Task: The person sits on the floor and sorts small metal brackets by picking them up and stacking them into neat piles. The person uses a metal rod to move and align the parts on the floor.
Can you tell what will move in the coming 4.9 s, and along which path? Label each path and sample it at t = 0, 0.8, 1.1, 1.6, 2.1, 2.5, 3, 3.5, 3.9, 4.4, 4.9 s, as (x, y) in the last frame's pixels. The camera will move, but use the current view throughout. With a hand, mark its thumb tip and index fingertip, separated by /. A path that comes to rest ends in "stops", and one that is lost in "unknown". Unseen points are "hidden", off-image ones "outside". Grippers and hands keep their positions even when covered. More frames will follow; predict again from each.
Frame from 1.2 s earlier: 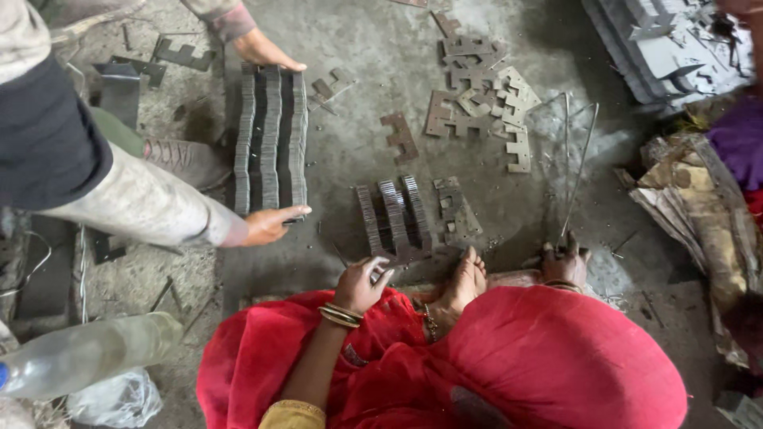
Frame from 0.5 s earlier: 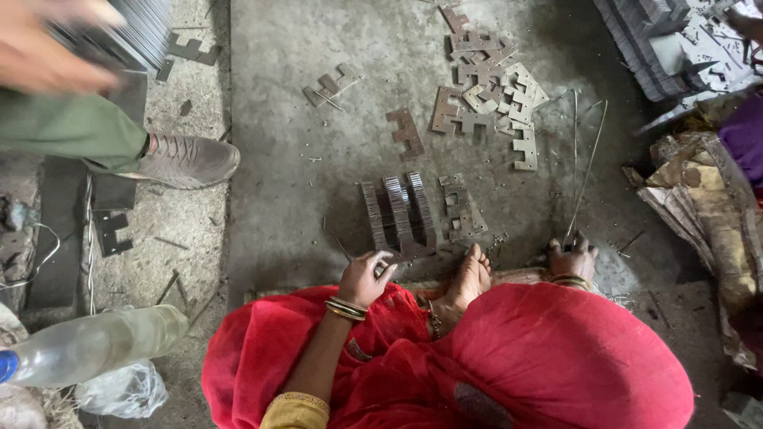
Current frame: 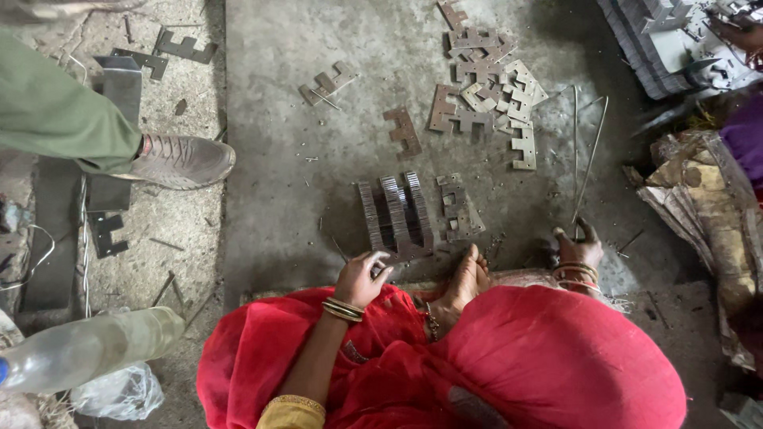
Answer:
V-shaped hooked metal rod: (584, 161) outside (455, 36) (373, 85) (512, 99) (468, 87) (447, 60) (349, 73) (354, 91) (365, 93) (361, 94)
rusty E-shaped metal plate: outside outside outside (399, 52) stops
left hand: (390, 269)/(389, 256) (366, 227)/(362, 219) (363, 224)/(361, 218) (359, 223)/(357, 218) (367, 219)/(364, 215) (368, 217)/(363, 215) (360, 212)/(356, 210) (365, 212)/(359, 207) (344, 203)/(339, 203) (354, 206)/(350, 206) (236, 167)/(210, 175)
right hand: (559, 233)/(583, 219) (446, 25)/(450, 20) (483, 87)/(487, 72) (449, 131)/(445, 115) (539, 143)/(549, 133) (491, 159)/(501, 141) (475, 135)/(484, 120) (416, 135)/(419, 114) (418, 145)/(418, 124) (424, 150)/(427, 128) (424, 154)/(430, 133)

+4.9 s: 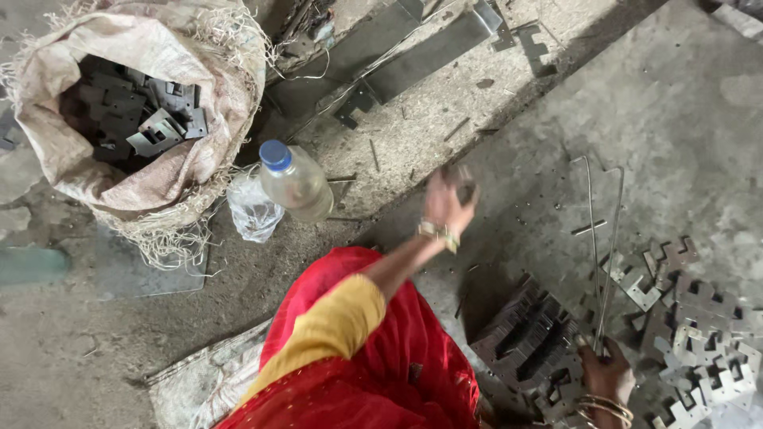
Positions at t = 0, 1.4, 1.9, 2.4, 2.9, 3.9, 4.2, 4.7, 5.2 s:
V-shaped hooked metal rod: (603, 250) (704, 323) outside outside outside outside stops
long metal tray with bent ends: (340, 62) (436, 55) (545, 191) (588, 244) stops
small bunch of E-shaped plates: hidden hidden hidden hidden hidden hidden (683, 392) (568, 353) (541, 360)
left hand: (477, 186)/(456, 167) (426, 69)/(392, 61) (486, 221)/(453, 195) (485, 283)/(475, 240) (506, 288)/(498, 251) (514, 283)/(515, 271) (547, 315)/(553, 308) (567, 347)/(568, 343) (548, 365)/(549, 359)
right hand: (582, 345)/(604, 338) (630, 404)/(659, 401) outside outside outside outside (688, 385)/(707, 390) (580, 400)/(586, 384) (546, 393)/(558, 385)

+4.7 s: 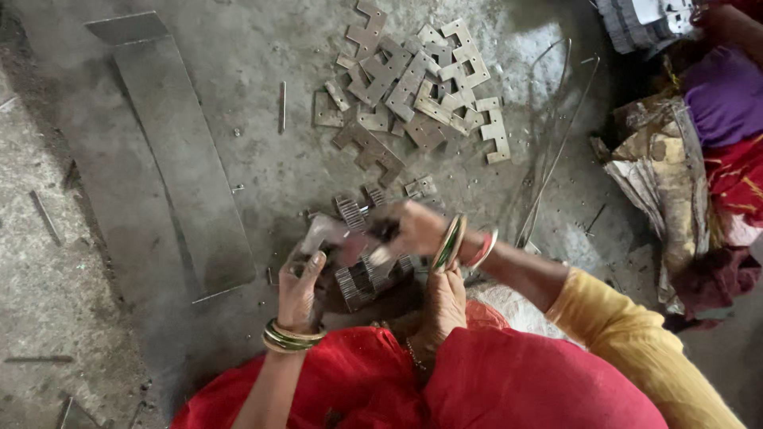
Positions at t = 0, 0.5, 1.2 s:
small bunch of E-shaped plates: (336, 240) (331, 276) (347, 258)
left hand: (324, 253)/(323, 240) (338, 273)/(334, 263) (354, 268)/(350, 256)
right hand: (385, 248)/(376, 224) (363, 294)/(362, 269) (380, 294)/(372, 254)

